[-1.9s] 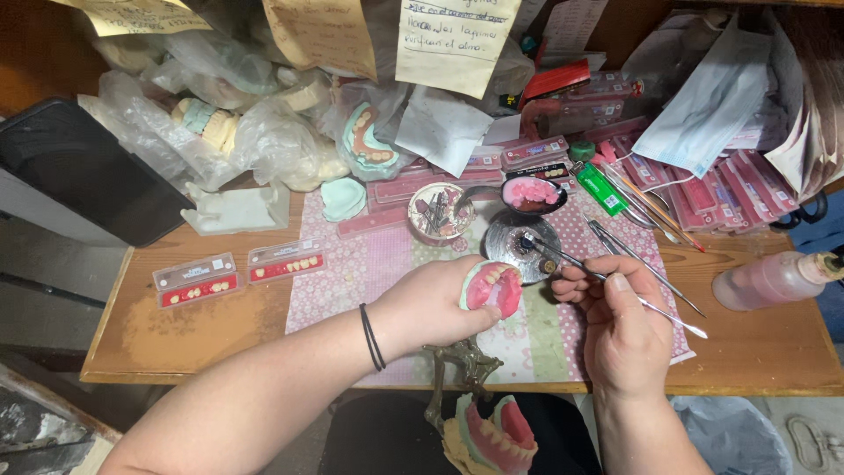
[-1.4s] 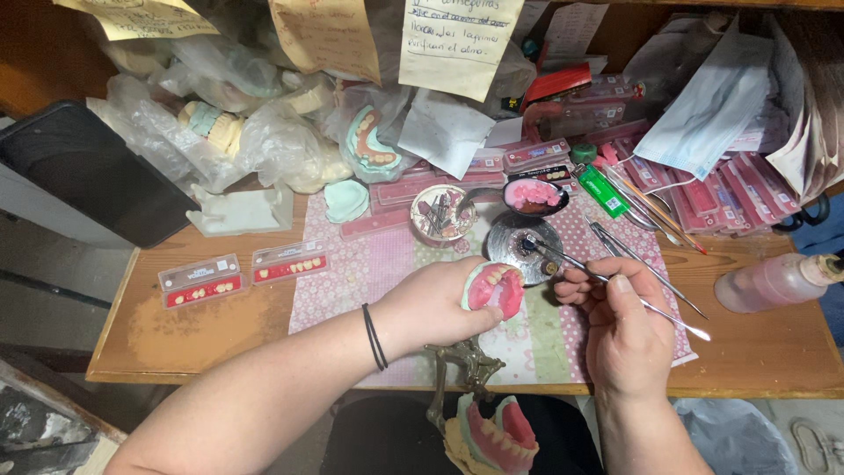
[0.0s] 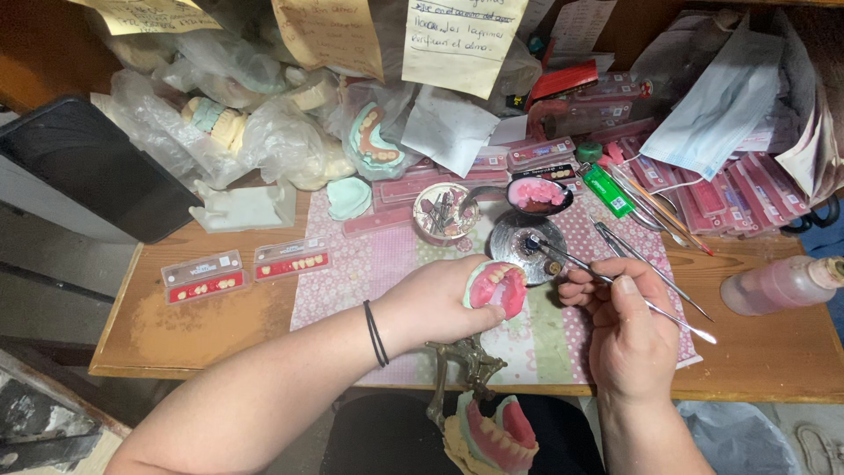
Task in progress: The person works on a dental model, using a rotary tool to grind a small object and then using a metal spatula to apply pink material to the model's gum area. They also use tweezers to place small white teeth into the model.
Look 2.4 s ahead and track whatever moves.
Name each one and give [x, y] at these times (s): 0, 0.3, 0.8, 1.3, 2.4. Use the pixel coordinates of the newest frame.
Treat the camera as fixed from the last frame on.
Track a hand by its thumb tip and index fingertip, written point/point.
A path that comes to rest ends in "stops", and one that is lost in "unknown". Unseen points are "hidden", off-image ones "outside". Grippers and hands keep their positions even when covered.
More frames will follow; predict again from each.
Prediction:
metal wax spatula: [622, 292] [623, 291] [580, 348] stops
right hand: [621, 278]/[599, 271] [620, 278]/[599, 270] [578, 348]/[547, 328] [574, 344]/[545, 325] [576, 341]/[545, 324]

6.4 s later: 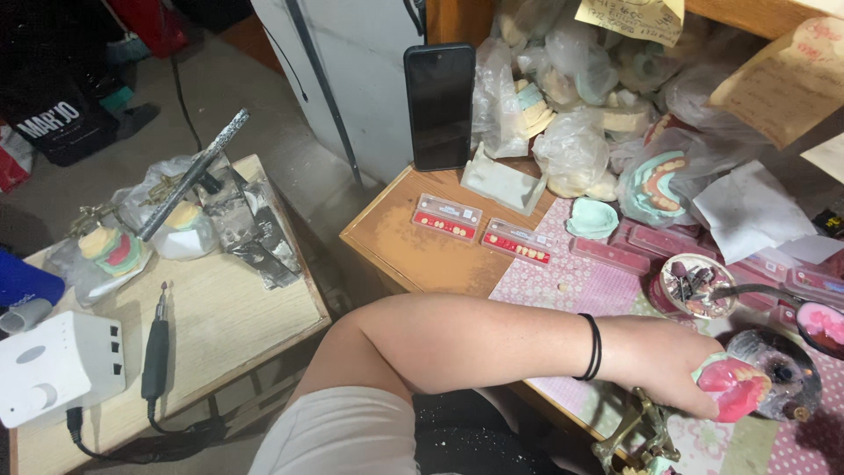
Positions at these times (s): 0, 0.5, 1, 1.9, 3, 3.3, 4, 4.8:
denture models on hinged metal articulator: [649, 429] [649, 425] [647, 437] [655, 443] stops
left hand: [716, 416]/[702, 396] [717, 413]/[700, 389] [726, 426]/[713, 397] [712, 416]/[696, 387] [725, 420]/[718, 402] [722, 418]/[722, 401] [720, 418]/[706, 394] [718, 418]/[707, 393]

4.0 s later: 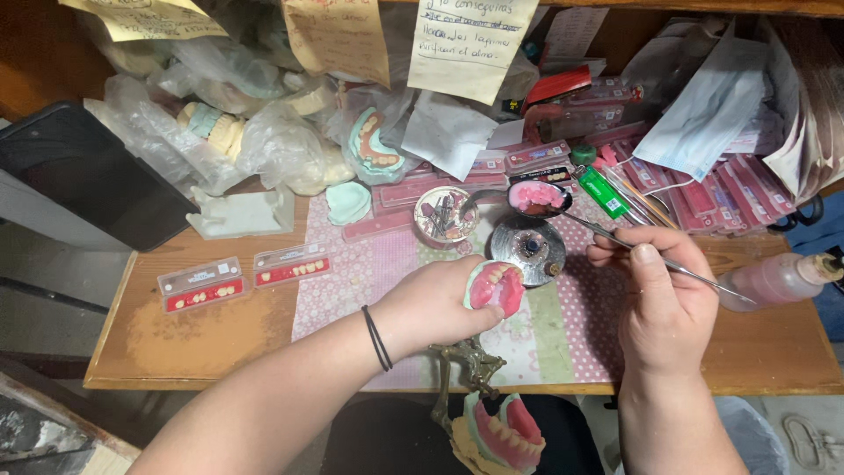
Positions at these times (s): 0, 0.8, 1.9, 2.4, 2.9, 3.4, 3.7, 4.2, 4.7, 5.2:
denture models on hinged metal articulator: [477, 363] [477, 360] [328, 374] [264, 402] [271, 409] [320, 394] [355, 386] [367, 366] [370, 361] [359, 370]
metal wax spatula: [657, 257] [665, 275] [555, 328] stops
small white artificial tooth: hidden hidden hidden hidden hidden [392, 290] [386, 285] [402, 260] stops
left hand: [501, 311]/[492, 294] [502, 310]/[493, 292] [336, 316]/[335, 288] [268, 350]/[255, 301] [275, 354]/[271, 339] [335, 342]/[323, 330] [370, 336]/[360, 315] [392, 325]/[387, 312] [395, 326]/[396, 301] [391, 336]/[401, 303]
right hand: [639, 244]/[624, 236] [656, 383]/[642, 233] [550, 314]/[548, 310] [355, 283]/[351, 271] [369, 289]/[368, 270] [411, 282]/[413, 283] [403, 274]/[407, 271] [419, 245]/[413, 236] [419, 243]/[415, 231] [414, 248]/[412, 235]

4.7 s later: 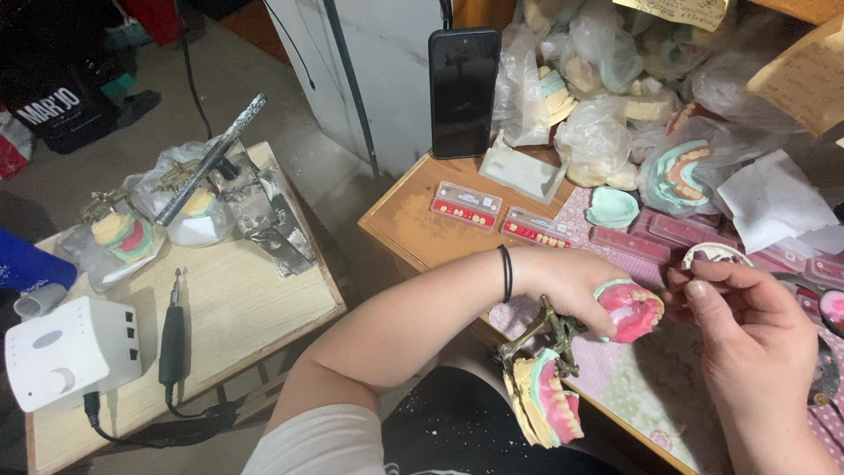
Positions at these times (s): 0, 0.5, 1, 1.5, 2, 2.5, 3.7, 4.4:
small white artificial tooth: [690, 277] [685, 278] [673, 288] [622, 307] stops
left hand: [606, 334]/[613, 314] [603, 339]/[618, 319] [599, 337]/[611, 320] [604, 340]/[590, 318] [603, 340]/[610, 319] [615, 343]/[613, 327] [609, 342]/[603, 316] [614, 339]/[607, 317]
right hand: [694, 280]/[696, 268] [684, 282]/[689, 269] [671, 294]/[670, 278] [621, 312]/[613, 301] stops

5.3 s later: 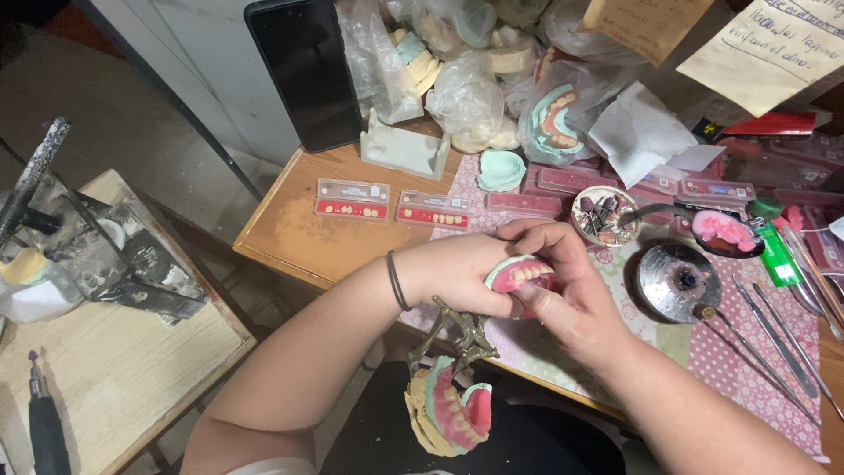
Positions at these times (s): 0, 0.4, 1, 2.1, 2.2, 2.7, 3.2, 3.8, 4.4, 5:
denture models on hinged metal articulator: [470, 343] [471, 342] [471, 338] [463, 334] [459, 326] [493, 303] [522, 353] [542, 380] [560, 360] [564, 354]
left hand: [518, 313]/[518, 294] [520, 312]/[521, 287] [522, 312]/[523, 286] [518, 302]/[530, 267] [511, 290]/[522, 248] [511, 254]/[508, 198] [496, 253]/[577, 268] [523, 281]/[594, 320] [500, 315]/[563, 280] [531, 345]/[564, 283]
right hand: [520, 289]/[523, 252] [518, 283]/[534, 254] [541, 291]/[538, 254] outside/[832, 278] [791, 259]/outside [488, 389]/[577, 270] [483, 389]/[508, 299] [526, 451]/[576, 280] [539, 435]/[581, 289] [529, 420]/[590, 287]

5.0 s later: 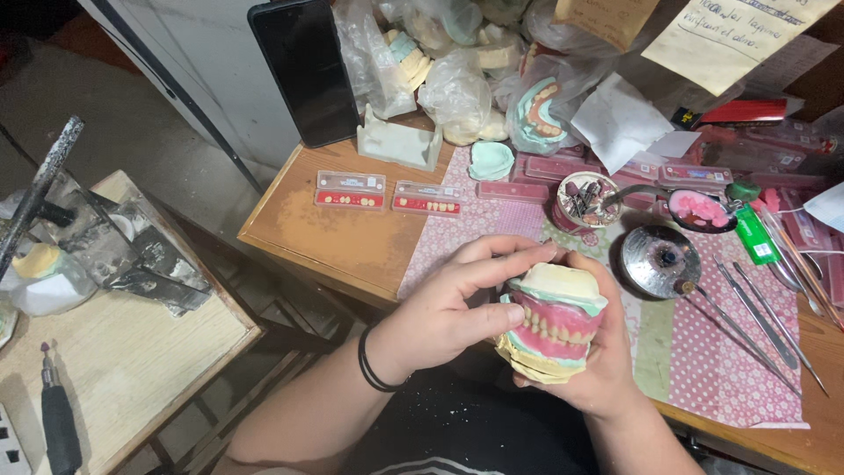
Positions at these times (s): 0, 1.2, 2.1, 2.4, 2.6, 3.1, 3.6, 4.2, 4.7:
denture models on hinged metal articulator: [551, 321] [550, 323] [555, 319] [552, 322] [554, 320] [567, 326] [566, 308] [615, 313] [601, 284]
left hand: [519, 309]/[549, 252] [523, 311]/[557, 255] [530, 296]/[554, 251] [527, 297]/[547, 253] [533, 302]/[546, 257] [527, 387]/[559, 269] [511, 353]/[573, 272] [583, 366]/[551, 318] [578, 346]/[544, 303]
right hand: [521, 386]/[576, 261] [519, 382]/[580, 264] [525, 386]/[579, 261] [524, 390]/[576, 264] [527, 387]/[575, 262] [554, 398]/[586, 263] [560, 357]/[602, 257] [606, 352]/[646, 268] [750, 352]/[739, 351]

